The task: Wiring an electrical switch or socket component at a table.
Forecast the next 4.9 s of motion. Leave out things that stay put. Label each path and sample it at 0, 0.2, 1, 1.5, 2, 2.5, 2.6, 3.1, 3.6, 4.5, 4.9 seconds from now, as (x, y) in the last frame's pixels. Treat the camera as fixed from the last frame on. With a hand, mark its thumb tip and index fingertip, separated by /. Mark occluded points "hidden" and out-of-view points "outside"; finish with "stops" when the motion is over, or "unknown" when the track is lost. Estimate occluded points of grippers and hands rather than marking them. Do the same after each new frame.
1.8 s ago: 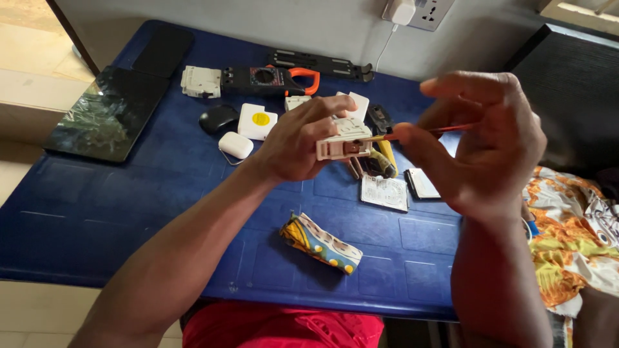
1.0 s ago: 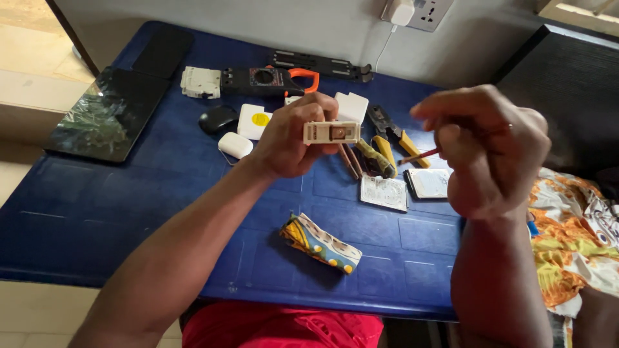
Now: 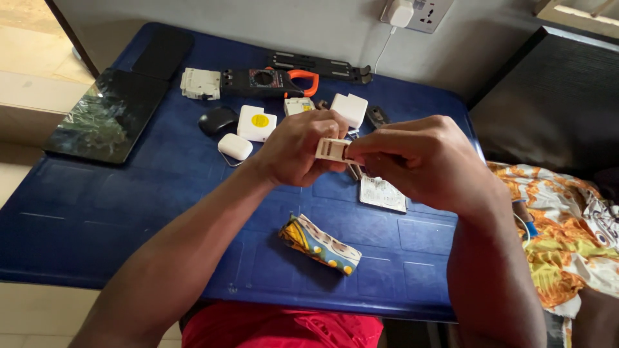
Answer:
white circuit breaker: (336, 150) (336, 150) (350, 148) (342, 152) (325, 141) (327, 140) (329, 141) (332, 152) (333, 154) (330, 150) (329, 150)
thin red-handled brush: hidden hidden hidden hidden (414, 139) (379, 128) (378, 130) (385, 136) (365, 147) stops
left hand: (348, 171)/(340, 131) (347, 168)/(340, 127) (350, 157)/(357, 127) (353, 157)/(352, 143) (323, 118)/(330, 121) (325, 114)/(334, 120) (325, 115)/(333, 121) (334, 137)/(342, 133) (338, 144)/(346, 141) stops
right hand: (360, 168)/(352, 152) (359, 167)/(356, 151) (369, 142)/(369, 132) (361, 149)/(362, 137) (435, 108)/(392, 126) (373, 128)/(380, 113) (373, 129)/(378, 116) (376, 136)/(388, 126) (359, 163)/(362, 148) stops

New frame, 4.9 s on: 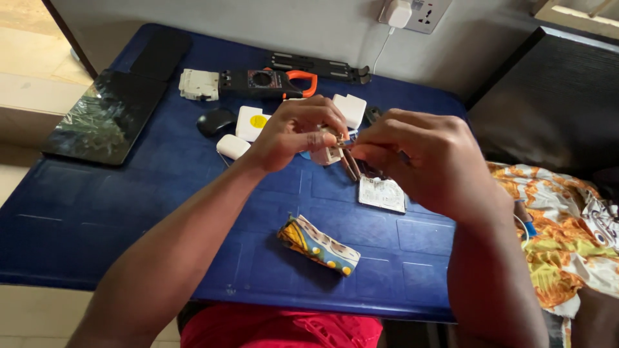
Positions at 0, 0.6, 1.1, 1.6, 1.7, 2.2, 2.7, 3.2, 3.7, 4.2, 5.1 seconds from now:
thin red-handled brush: (360, 147) (354, 153) (357, 152) (354, 145) (353, 149) (353, 154) (354, 141) (351, 147) (351, 146) (349, 149) (349, 140)
right hand: (356, 159)/(358, 149) (351, 168)/(351, 153) (354, 168)/(354, 154) (356, 165)/(352, 149) (354, 165)/(350, 149) (355, 167)/(352, 153) (354, 155)/(352, 145) (350, 161)/(351, 148) (348, 157)/(347, 147) (350, 153)/(348, 146) (341, 146)/(351, 139)

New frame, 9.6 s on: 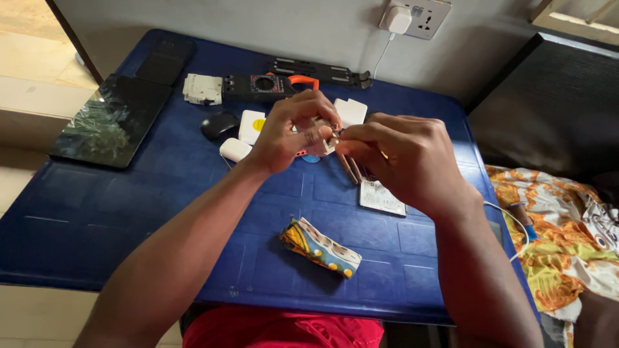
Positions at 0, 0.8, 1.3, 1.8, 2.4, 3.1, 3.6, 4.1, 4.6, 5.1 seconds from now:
white circuit breaker: (322, 139) (319, 144) (316, 141) (316, 135) (315, 136) (311, 119) (310, 118) (311, 119) (308, 120) (304, 132)
thin red-handled brush: (348, 140) (353, 140) (347, 149) (348, 144) (345, 143) (346, 142) (343, 134) (345, 143) (330, 165) (316, 179)
left hand: (330, 133)/(333, 128) (320, 122)/(330, 129) (313, 112)/(325, 118) (309, 95)/(323, 104) (308, 95)/(323, 108) (299, 84)/(318, 99) (297, 82)/(316, 100) (297, 84)/(314, 97) (294, 83)/(308, 93) (293, 86)/(305, 108)
right hand: (343, 150)/(345, 139) (351, 140)/(349, 139) (349, 150)/(348, 144) (350, 145)/(350, 141) (345, 148)/(343, 143) (346, 143)/(346, 140) (344, 145)/(339, 135) (346, 142)/(346, 139) (330, 151)/(322, 123) (313, 167)/(305, 148)

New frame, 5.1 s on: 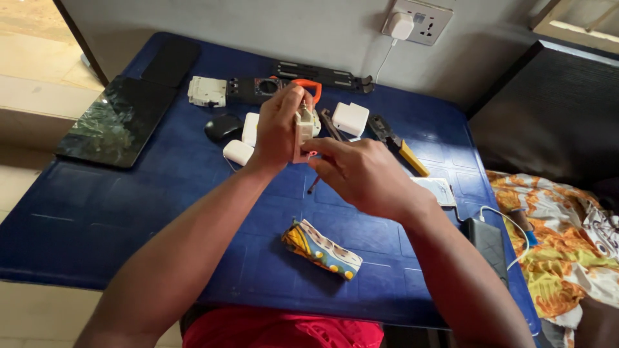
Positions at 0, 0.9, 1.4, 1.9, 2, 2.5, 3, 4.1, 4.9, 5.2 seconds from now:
white circuit breaker: (305, 133) (313, 143) (315, 143) (311, 139) (311, 138) (310, 140) (311, 139) (313, 140) (318, 127) (320, 127)
thin red-handled brush: (317, 179) (333, 195) (337, 194) (338, 152) (334, 151) (333, 158) (335, 159) (336, 166) (355, 129) (351, 138)
left hand: (295, 88)/(306, 110) (310, 103)/(319, 121) (310, 103)/(319, 123) (303, 95)/(312, 117) (303, 96)/(311, 117) (303, 96)/(310, 117) (302, 97)/(311, 118) (302, 97)/(312, 117) (315, 99)/(313, 99) (319, 101)/(316, 99)
right hand: (314, 168)/(306, 149) (333, 180)/(315, 166) (335, 184)/(316, 167) (348, 162)/(343, 153) (342, 163)/(337, 153) (342, 165)/(337, 157) (342, 163)/(342, 160) (343, 165)/(344, 162) (360, 136)/(358, 128) (355, 139)/(356, 131)

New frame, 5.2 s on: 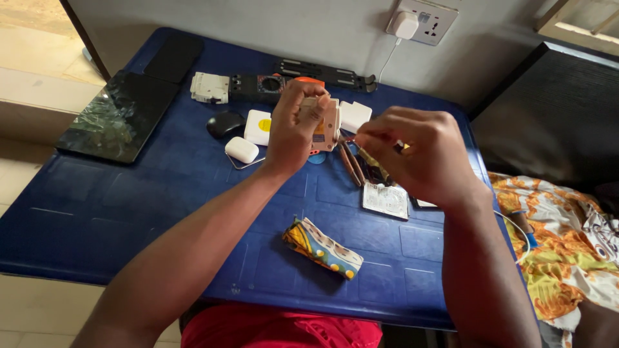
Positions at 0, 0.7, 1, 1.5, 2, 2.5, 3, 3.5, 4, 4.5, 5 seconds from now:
white circuit breaker: (325, 126) (325, 126) (327, 129) (324, 132) (325, 135) (332, 134) (335, 141) (333, 139) (328, 136) (324, 132) (326, 128)
thin red-handled brush: (358, 137) (357, 134) (358, 113) (356, 124) (365, 135) (370, 131) (368, 137) (367, 138) (352, 131) (345, 134) (349, 127)
left hand: (325, 99)/(322, 97) (320, 98)/(323, 98) (313, 98)/(327, 100) (315, 98)/(328, 103) (332, 118)/(331, 108) (351, 147)/(338, 115) (353, 148)/(341, 118) (353, 151)/(335, 116) (351, 149)/(325, 109) (350, 147)/(319, 107) (351, 136)/(316, 107)
right hand: (361, 138)/(363, 130) (358, 136)/(361, 125) (361, 128)/(362, 113) (363, 131)/(365, 119) (376, 131)/(376, 127) (382, 122)/(385, 121) (369, 138)/(375, 131) (373, 135)/(378, 127) (359, 141)/(358, 127) (351, 146)/(348, 128) (358, 135)/(358, 122)

